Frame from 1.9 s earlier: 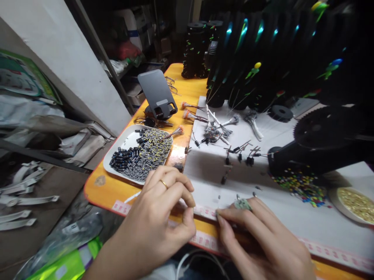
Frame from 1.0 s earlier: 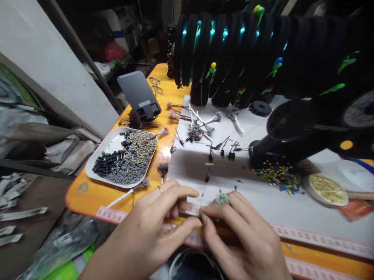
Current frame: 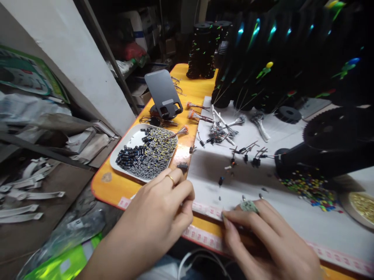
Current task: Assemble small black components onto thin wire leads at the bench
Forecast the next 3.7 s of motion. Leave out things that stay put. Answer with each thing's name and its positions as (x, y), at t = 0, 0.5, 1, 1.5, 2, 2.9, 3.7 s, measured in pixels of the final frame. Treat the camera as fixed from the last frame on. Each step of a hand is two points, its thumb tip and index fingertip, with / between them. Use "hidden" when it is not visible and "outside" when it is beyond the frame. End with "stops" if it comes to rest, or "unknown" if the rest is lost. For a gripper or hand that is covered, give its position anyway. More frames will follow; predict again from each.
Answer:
thin wire lead with black sleeve: (221, 181) (224, 181) (233, 184) (231, 182) (224, 181) (292, 246) (304, 239)
left hand: (185, 198)/(189, 208) (184, 198)/(188, 209) (184, 198)/(189, 210) (183, 198)/(188, 210) (183, 198)/(188, 207) outside outside
right hand: (230, 224)/(227, 225) (230, 223)/(225, 223) (232, 219)/(227, 226) (230, 221)/(227, 226) (230, 225)/(227, 226) outside outside

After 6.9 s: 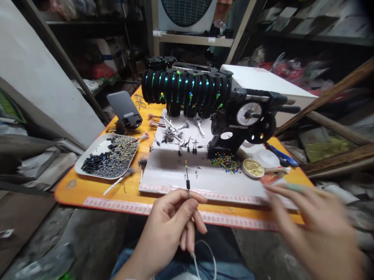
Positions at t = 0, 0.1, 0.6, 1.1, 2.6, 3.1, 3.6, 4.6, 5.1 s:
thin wire lead with black sleeve: (188, 184) (189, 184) (189, 162) (184, 162) hidden hidden (178, 171) (173, 172) (173, 169)
small black and brass component: hidden hidden hidden hidden hidden hidden (102, 159) (171, 211) hidden
left hand: (199, 196)/(205, 203) (202, 197)/(205, 204) (186, 202)/(193, 220) (167, 160)/(169, 150) (102, 206)/(114, 218) (109, 168)/(112, 173) (103, 164)/(105, 166) (172, 205)/(159, 192) (174, 212)/(151, 198)
right hand: (254, 195)/(246, 183) (239, 191)/(230, 179) (181, 169)/(173, 176) (178, 170)/(173, 177) unknown

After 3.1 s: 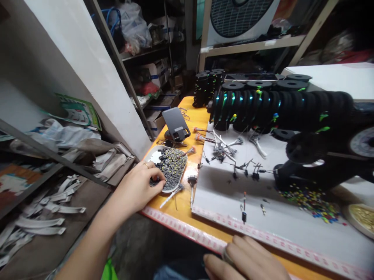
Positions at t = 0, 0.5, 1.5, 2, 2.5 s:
small black and brass component: hidden (160, 172) (252, 265) hidden hidden
left hand: (163, 180)/(164, 185) (161, 177)/(163, 179) (262, 262)/(226, 228) (265, 275)/(228, 240) (254, 268)/(229, 234)

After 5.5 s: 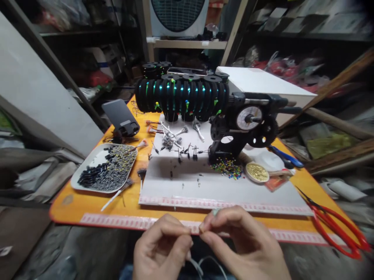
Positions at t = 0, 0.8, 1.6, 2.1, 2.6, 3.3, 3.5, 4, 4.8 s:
thin wire lead with black sleeve: (171, 174) (166, 173) (171, 174) (166, 188) (170, 193) (178, 192) (174, 188) (174, 190) (183, 193)
small black and brass component: (200, 229) (190, 232) hidden hidden hidden hidden hidden hidden hidden
right hand: (204, 232)/(213, 230) (200, 236)/(203, 239) (197, 238)/(190, 251) (197, 251)/(200, 258) (185, 247)/(208, 235) (178, 234)/(201, 224) (183, 228)/(200, 218) (202, 230)/(199, 238) (211, 220)/(210, 220)

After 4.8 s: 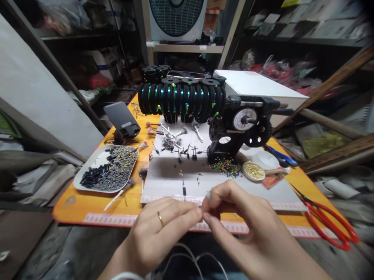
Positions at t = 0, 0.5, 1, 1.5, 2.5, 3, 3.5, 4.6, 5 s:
thin wire lead with black sleeve: (184, 191) (168, 191) (168, 193) (168, 186) (174, 186) (164, 185) (174, 192) (166, 191) (164, 189)
small black and brass component: hidden (188, 208) hidden hidden (184, 206) hidden hidden (180, 206) (175, 210)
left hand: (192, 221)/(206, 215) (178, 208)/(185, 216) (173, 209)/(180, 220) (177, 201)/(180, 209) (182, 202)/(180, 210) (176, 206)/(180, 208) (172, 209)/(174, 217) (173, 215)/(180, 216) (173, 212)/(175, 214)
right hand: (211, 215)/(210, 215) (207, 215)/(195, 219) (207, 225)/(189, 222) (207, 216)/(197, 224) (192, 209)/(183, 206) (189, 208)/(181, 215) (188, 211)/(176, 212) (186, 210)/(183, 216) (181, 208)/(177, 216)

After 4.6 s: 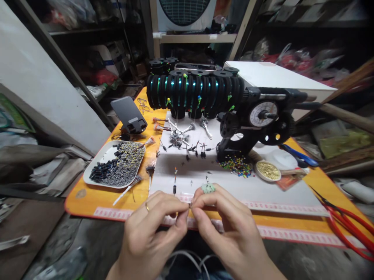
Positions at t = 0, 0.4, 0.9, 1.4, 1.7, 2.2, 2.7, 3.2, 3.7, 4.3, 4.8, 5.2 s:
thin wire lead with black sleeve: (175, 189) (174, 188) (182, 188) (173, 190) (169, 186) (167, 174) (164, 172) (166, 172) (172, 171) (170, 173) (169, 173) (177, 170)
small black and brass component: (190, 205) (186, 209) (184, 208) (182, 207) (181, 209) hidden hidden hidden hidden hidden hidden hidden
left hand: (183, 214)/(191, 216) (182, 212)/(185, 214) (184, 213)/(183, 216) (181, 212)/(182, 213) (172, 210)/(179, 213) (158, 196)/(163, 198) (153, 193)/(157, 195) (151, 194)/(155, 197) stops
right hand: (196, 210)/(194, 216) (192, 208)/(187, 216) (187, 211)/(187, 223) (194, 213)/(183, 211) (188, 211)/(185, 215) (184, 198)/(180, 205) (175, 194)/(172, 199) (178, 197)/(173, 201) (185, 198)/(180, 201) stops

